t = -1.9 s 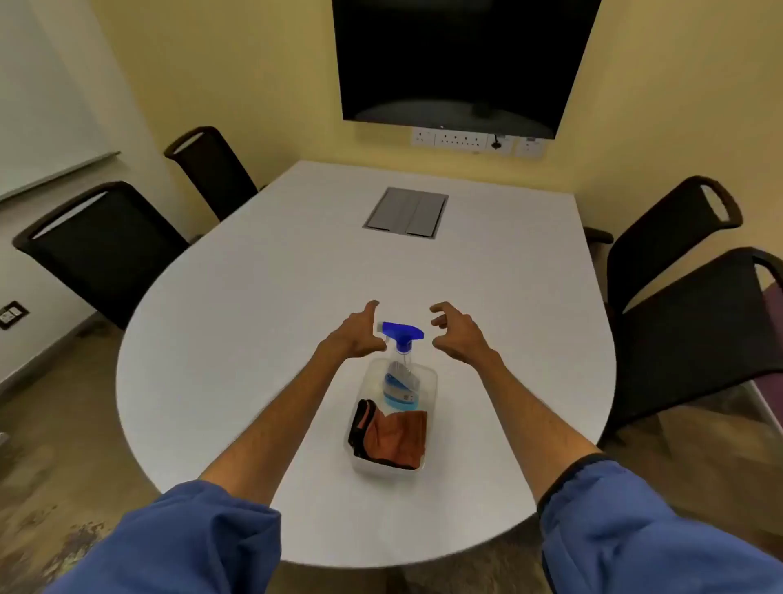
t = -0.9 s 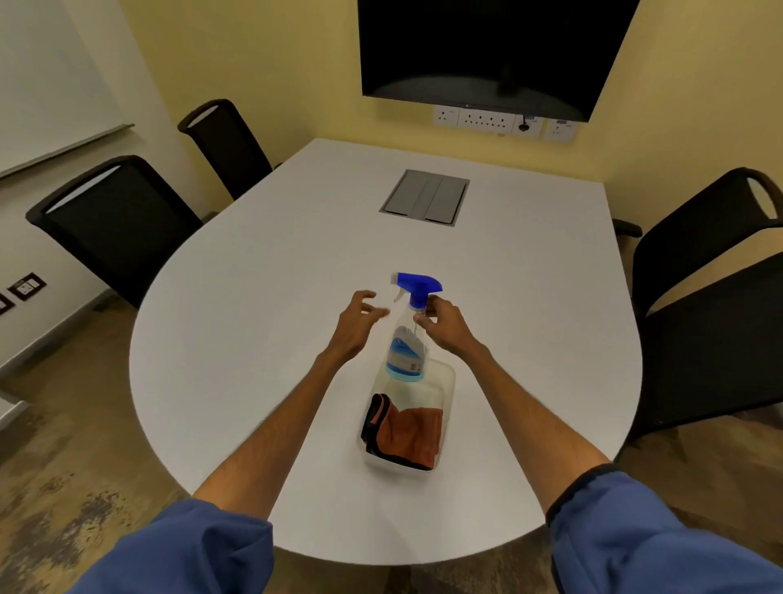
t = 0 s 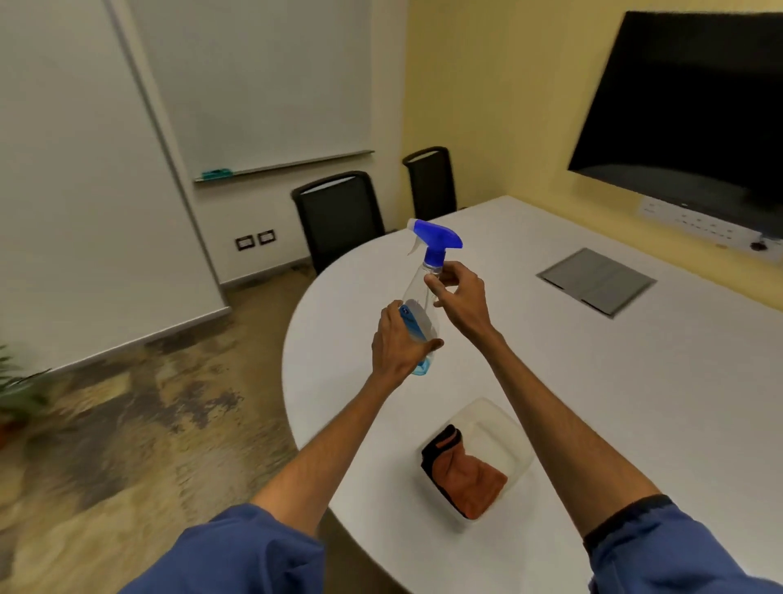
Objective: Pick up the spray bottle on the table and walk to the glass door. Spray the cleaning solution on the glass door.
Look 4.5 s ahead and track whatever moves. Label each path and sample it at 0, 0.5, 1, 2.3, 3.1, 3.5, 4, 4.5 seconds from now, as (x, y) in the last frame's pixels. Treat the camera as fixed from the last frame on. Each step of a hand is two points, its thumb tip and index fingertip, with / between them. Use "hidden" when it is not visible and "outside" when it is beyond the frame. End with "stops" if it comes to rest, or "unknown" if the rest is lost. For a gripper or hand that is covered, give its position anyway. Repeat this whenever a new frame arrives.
clear spray bottle with blue trigger head: (422, 298) (282, 338) outside hidden hidden hidden hidden hidden
left hand: (442, 338)/(401, 305) (321, 374)/(263, 352) outside unknown
right hand: (427, 276)/(435, 269) (276, 312)/(283, 303) outside unknown

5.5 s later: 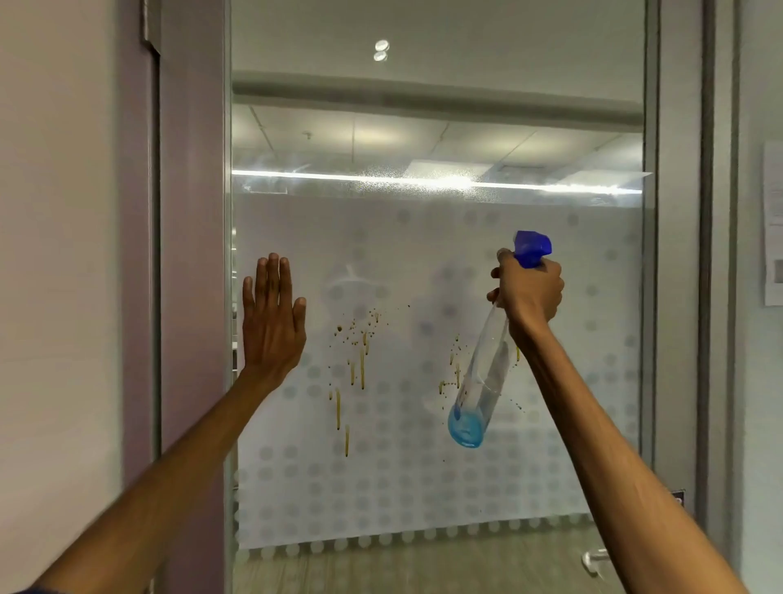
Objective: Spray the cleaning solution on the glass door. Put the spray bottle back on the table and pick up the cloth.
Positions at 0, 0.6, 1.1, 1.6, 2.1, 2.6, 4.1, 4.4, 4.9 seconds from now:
clear spray bottle with blue trigger head: (494, 347) (436, 352) (399, 385) (431, 562) outside outside hidden hidden hidden
left hand: (297, 296)/(279, 262) (296, 301)/(278, 266) (293, 314)/(285, 278) (446, 543)/(447, 521) outside outside unknown
right hand: (509, 252)/(516, 263) (428, 258)/(430, 272) (386, 290)/(386, 305) (412, 435)/(415, 443) (652, 554)/outside outside unknown

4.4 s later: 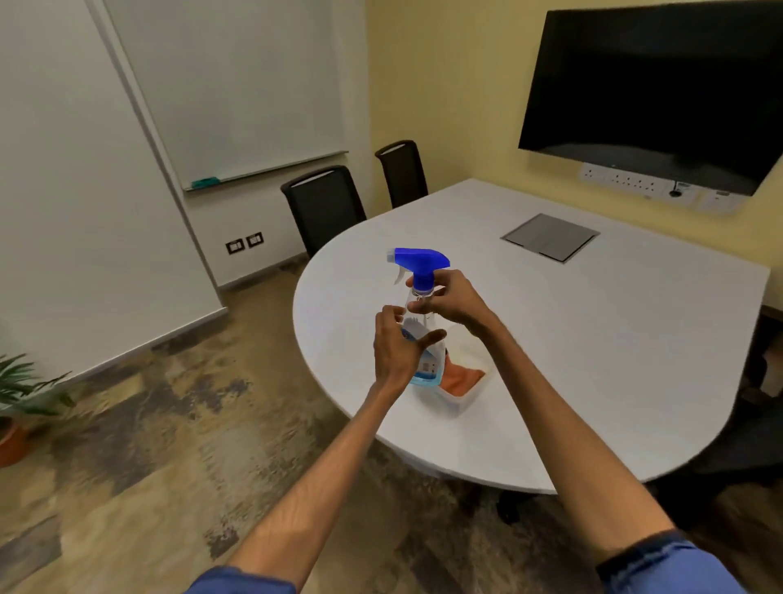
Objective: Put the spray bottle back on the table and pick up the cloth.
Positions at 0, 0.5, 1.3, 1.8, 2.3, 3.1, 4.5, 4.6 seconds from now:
clear spray bottle with blue trigger head: (423, 320) (478, 298) (482, 328) (495, 306) (536, 306) (540, 342) stops
left hand: (444, 327)/(405, 313) (478, 313)/(474, 291) (476, 331)/(475, 320) (488, 314)/(488, 302) (530, 311)/(528, 301) (537, 344)/(535, 334) (449, 353)/(447, 356) (449, 349)/(449, 352)
right hand: (409, 306)/(413, 286) (471, 282)/(479, 272) (476, 320)/(492, 314) (491, 295)/(503, 289) (533, 292)/(550, 284) (536, 334)/(558, 330) (472, 367)/(475, 372) (471, 367)/(477, 370)

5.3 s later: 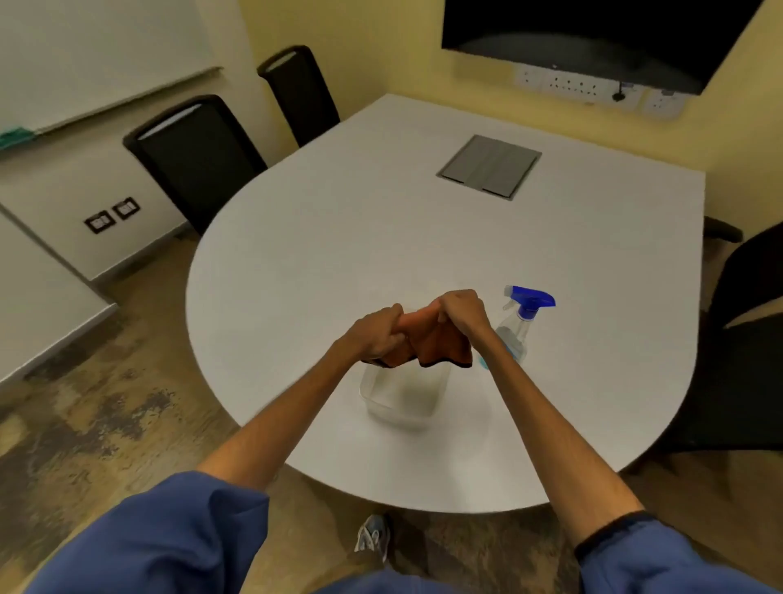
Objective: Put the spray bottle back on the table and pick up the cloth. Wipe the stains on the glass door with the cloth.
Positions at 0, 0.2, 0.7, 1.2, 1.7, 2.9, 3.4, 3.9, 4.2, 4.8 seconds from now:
orange cloth with black trim: (423, 337) (416, 335) (253, 434) outside hidden hidden hidden hidden hidden hidden
left hand: (402, 335)/(397, 324) (383, 337)/(378, 329) (220, 475)/(198, 475) outside unknown
right hand: (444, 348)/(448, 362) (434, 306)/(420, 312) (261, 410)/(261, 379) outside unknown

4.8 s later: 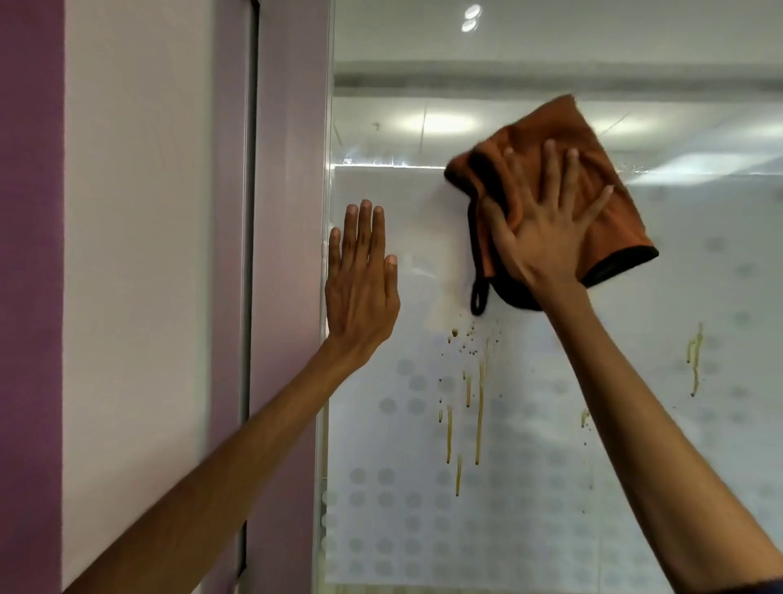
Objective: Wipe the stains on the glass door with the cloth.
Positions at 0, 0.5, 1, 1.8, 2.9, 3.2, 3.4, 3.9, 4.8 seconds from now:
orange cloth with black trim: (548, 206) (508, 227) (486, 321) (490, 358) (467, 478) (478, 460) (524, 515) (555, 481) (578, 476)
left hand: (385, 253)/(370, 209) (372, 284)/(358, 241) (367, 324)/(355, 278) (352, 343)/(342, 300) (364, 433)/(347, 391) (349, 460)/(337, 417) (349, 473)/(338, 430) (368, 498)/(350, 451) (423, 458)/(396, 416)
right hand: (489, 197)/(513, 150) (448, 229)/(462, 183) (437, 347)/(427, 299) (439, 384)/(426, 336) (418, 511)/(413, 454) (426, 462)/(445, 413) (474, 516)/(492, 464) (498, 458)/(543, 419) (514, 469)/(550, 420)

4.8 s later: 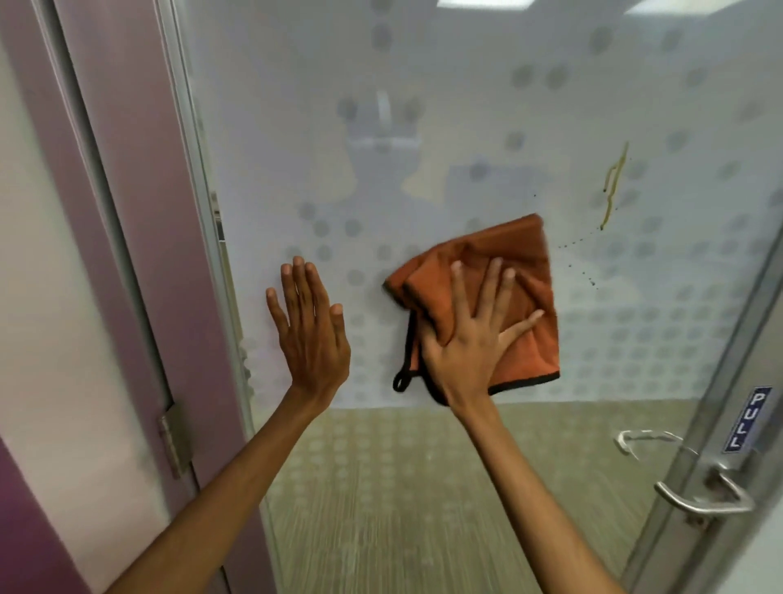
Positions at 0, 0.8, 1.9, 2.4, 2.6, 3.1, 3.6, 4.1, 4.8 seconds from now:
orange cloth with black trim: (480, 309) (560, 298) (635, 201) (568, 120) (578, 164) (634, 73) (636, 16) (585, 199) (550, 347)
left hand: (330, 301)/(298, 262) (426, 303)/(410, 263) (388, 214)/(365, 167) (404, 168)/(393, 113) (402, 161)/(394, 105) (419, 95)/(413, 30) (412, 69)/outside (415, 225)/(403, 174) (410, 333)/(399, 294)
right hand: (423, 308)/(459, 259) (505, 303)/(541, 250) (580, 198)/(603, 139) (503, 106)/(532, 40) (517, 169)/(537, 103) (585, 29)/outside outside (524, 196)/(547, 138) (505, 344)/(532, 296)

